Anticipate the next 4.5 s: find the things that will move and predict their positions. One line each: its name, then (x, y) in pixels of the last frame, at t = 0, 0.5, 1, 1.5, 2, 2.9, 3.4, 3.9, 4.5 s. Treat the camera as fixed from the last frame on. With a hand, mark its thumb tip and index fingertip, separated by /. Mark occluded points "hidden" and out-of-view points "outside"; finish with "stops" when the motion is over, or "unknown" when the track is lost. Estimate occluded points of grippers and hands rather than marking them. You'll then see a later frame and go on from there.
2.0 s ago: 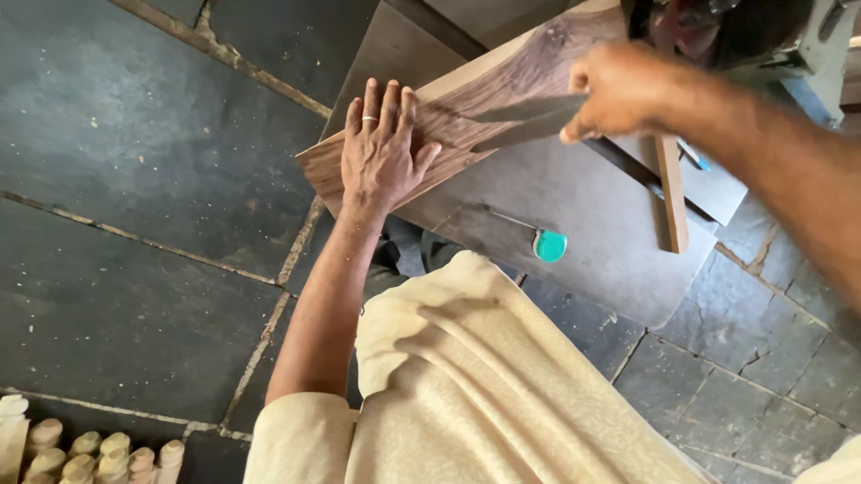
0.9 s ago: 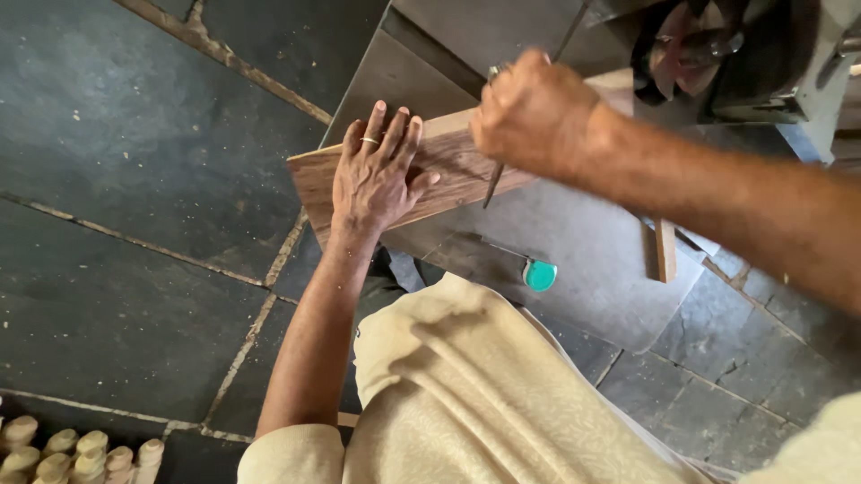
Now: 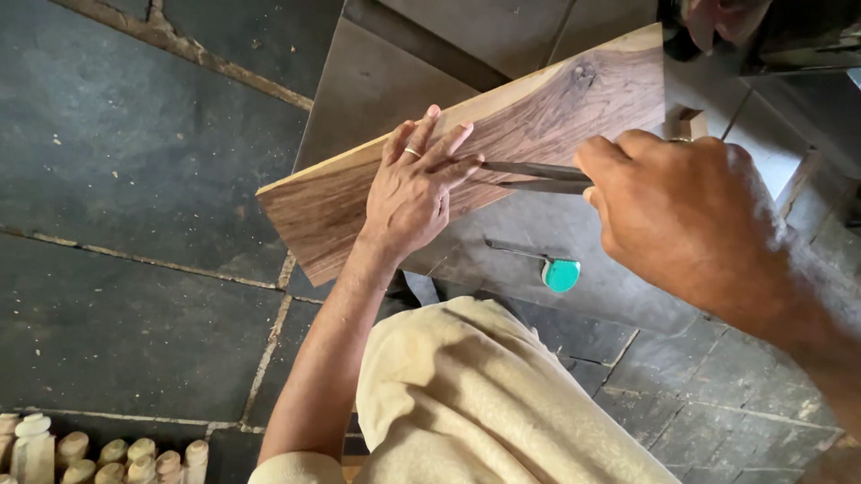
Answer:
metal divider compass: (552, 177) (553, 180) (545, 182) (532, 173) (529, 165) (511, 199) (520, 209) (508, 216) (507, 187)
left hand: (446, 178)/(476, 162) (444, 182)/(482, 160) (448, 179)/(480, 162) (481, 177)/(480, 155) (490, 173)/(473, 155) (479, 182)/(487, 131) (468, 203)/(455, 178) (336, 186)/(275, 160) (341, 181)/(288, 163)
right hand: (585, 196)/(606, 176) (577, 198)/(596, 174) (571, 191)/(587, 181) (576, 176)/(585, 159) (581, 159)/(584, 157) (545, 235)/(542, 232) (571, 211)/(585, 212) (567, 249)/(588, 244) (547, 168)/(560, 174)

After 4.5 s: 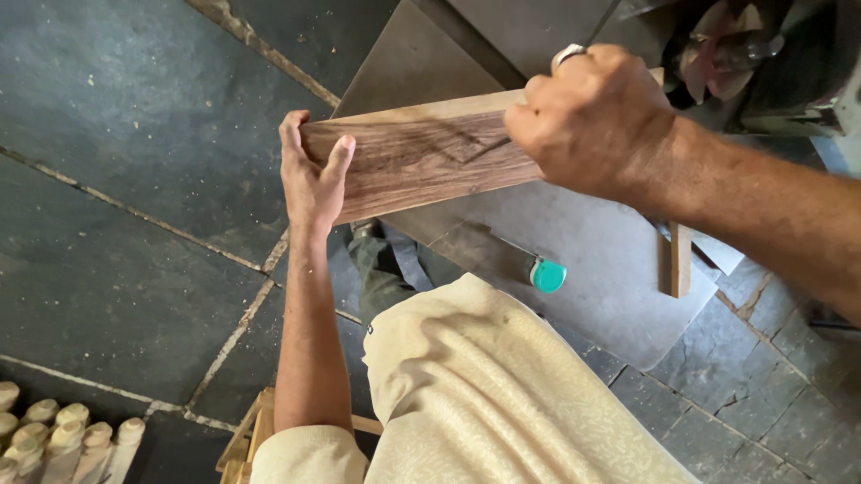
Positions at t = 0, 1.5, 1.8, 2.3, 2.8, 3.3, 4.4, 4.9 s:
dark wooden plank with pale edge: (484, 145) (477, 126) (480, 135) (477, 137) (474, 134) (470, 127) (477, 136) (482, 137)
metal divider compass: (506, 140) (528, 124) (541, 164) (509, 154) (543, 175) (539, 129) (495, 141) (518, 137)
left hand: (351, 138)/(305, 114) (458, 161)/(443, 102) (456, 159)/(445, 100) (453, 159)/(442, 102) (441, 146)/(440, 101) (442, 143)/(440, 96) (442, 148)/(432, 96) (440, 146)/(433, 97)
right hand: (544, 126)/(555, 130) (566, 117)/(588, 134) (566, 172)/(595, 191) (541, 168)/(556, 175) (560, 203)/(589, 192) (593, 134)/(596, 128) (529, 167)/(535, 157) (554, 130)/(554, 137)

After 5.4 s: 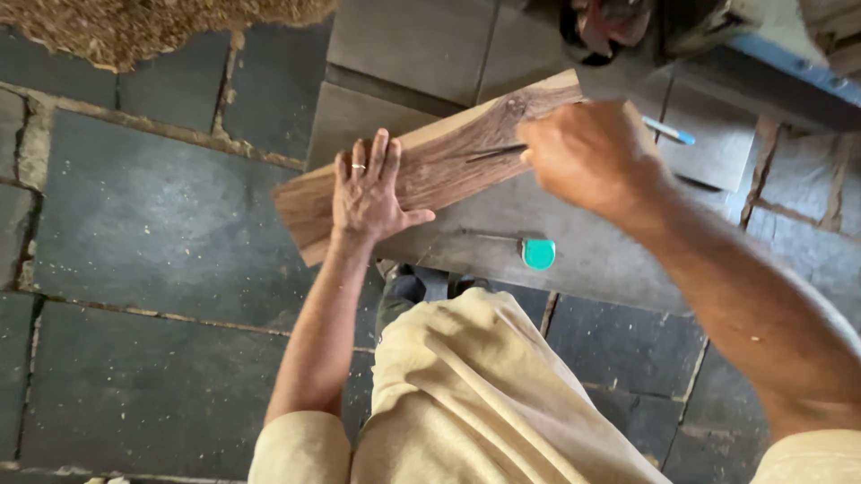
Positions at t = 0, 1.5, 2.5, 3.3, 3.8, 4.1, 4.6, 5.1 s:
dark wooden plank with pale edge: (433, 164) (422, 180) (419, 179) (414, 174) (397, 185) (397, 185) (402, 184) (405, 182)
metal divider compass: (506, 151) (504, 174) (496, 166) (484, 168) (505, 141) (515, 132) (524, 136) (530, 135)
left hand: (431, 220)/(392, 138) (448, 193)/(445, 186) (438, 187)/(441, 173) (446, 176)/(440, 160) (460, 182)/(451, 178) stops
right hand: (532, 157)/(544, 151) (507, 182)/(510, 162) (490, 181)/(497, 157) (492, 178)/(499, 159) (485, 153)/(532, 135) (492, 147)/(542, 133) (501, 146)/(548, 137) (509, 148)/(554, 137)

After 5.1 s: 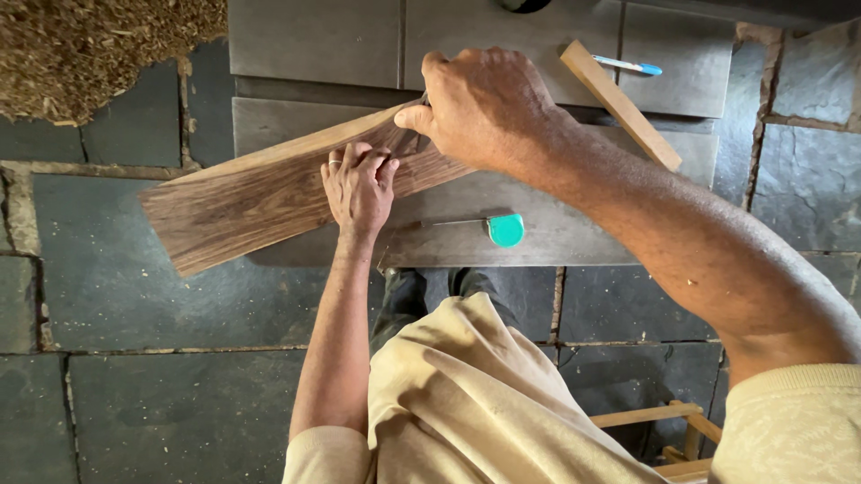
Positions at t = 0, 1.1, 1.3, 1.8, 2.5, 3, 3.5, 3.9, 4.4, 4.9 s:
metal divider compass: (422, 101) (397, 118) (398, 121) (400, 139) (396, 153) (410, 148) (410, 156) (423, 143) (433, 134) (425, 138)
left hand: (397, 161)/(387, 156) (399, 160)/(389, 156) (398, 160)/(391, 160) (301, 164)/(295, 152) (290, 164)/(287, 156) (473, 292)/(471, 288) (309, 246)/(307, 244) (406, 177)/(386, 126) (449, 156)/(439, 137) (447, 147)/(447, 134)
right hand: (402, 119)/(452, 97) (385, 134)/(412, 104) (390, 141)/(407, 108) (423, 143)/(415, 121) (444, 146)/(420, 148) (463, 133)/(435, 142) (460, 140)/(439, 149) (456, 130)/(433, 134) (449, 132)/(450, 124) (441, 132)/(440, 128)

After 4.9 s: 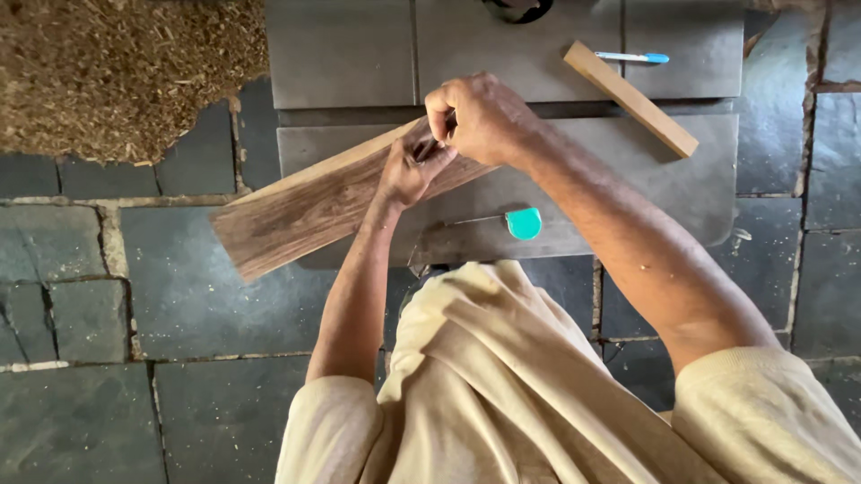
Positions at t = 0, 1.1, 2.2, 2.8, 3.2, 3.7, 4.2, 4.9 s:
dark wooden plank with pale edge: (370, 188) (370, 188) (370, 188) (370, 188) (370, 188) (370, 188) (377, 195) (388, 186)
metal divider compass: (430, 144) (441, 144) (471, 134) (477, 131) (474, 136) (471, 142) (459, 149) (467, 167)
left hand: (455, 151)/(455, 139) (459, 152)/(452, 157) (484, 160)/(477, 157) (485, 162)/(478, 155) (483, 161)/(482, 158) (441, 168)/(439, 155) (435, 174)/(428, 167) (453, 174)/(453, 156)
right hand: (445, 137)/(443, 133) (452, 143)/(452, 127) (476, 142)/(485, 122) (479, 140)/(488, 122) (472, 147)/(484, 124) (490, 116)/(476, 115) (478, 129)/(460, 131) (451, 182)/(473, 164)

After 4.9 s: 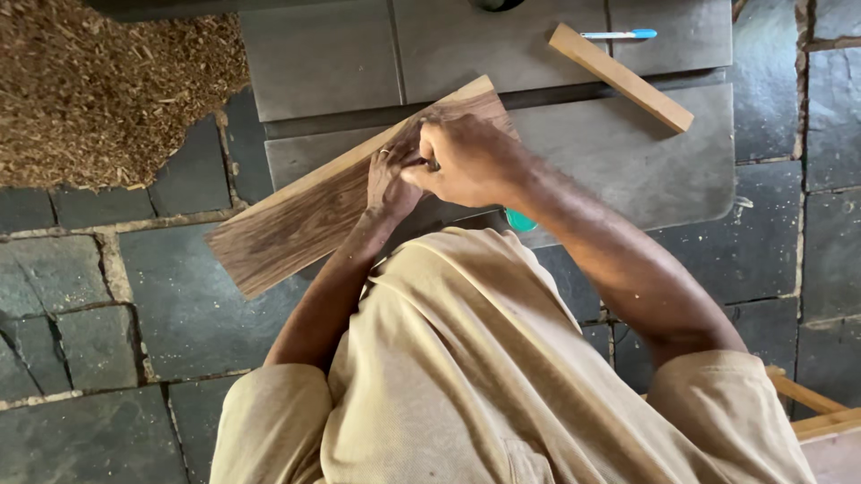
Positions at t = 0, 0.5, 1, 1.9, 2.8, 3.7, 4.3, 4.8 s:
metal divider compass: (425, 163) hidden hidden (438, 123) (447, 112) (450, 118) (488, 125) (489, 112)
left hand: (429, 172)/(427, 153) (429, 163)/(427, 155) (431, 163)/(425, 155) (428, 164)/(423, 151) (458, 134)/(447, 123) (453, 137)/(447, 129) (364, 190)/(362, 183) (374, 194)/(369, 186)
right hand: (409, 179)/(433, 158) (387, 122)/(439, 146) (397, 113)/(455, 138) (435, 141)/(443, 115) (459, 104)/(456, 102) (456, 116)/(451, 100) (477, 93)/(491, 83) (480, 68)/(493, 50)

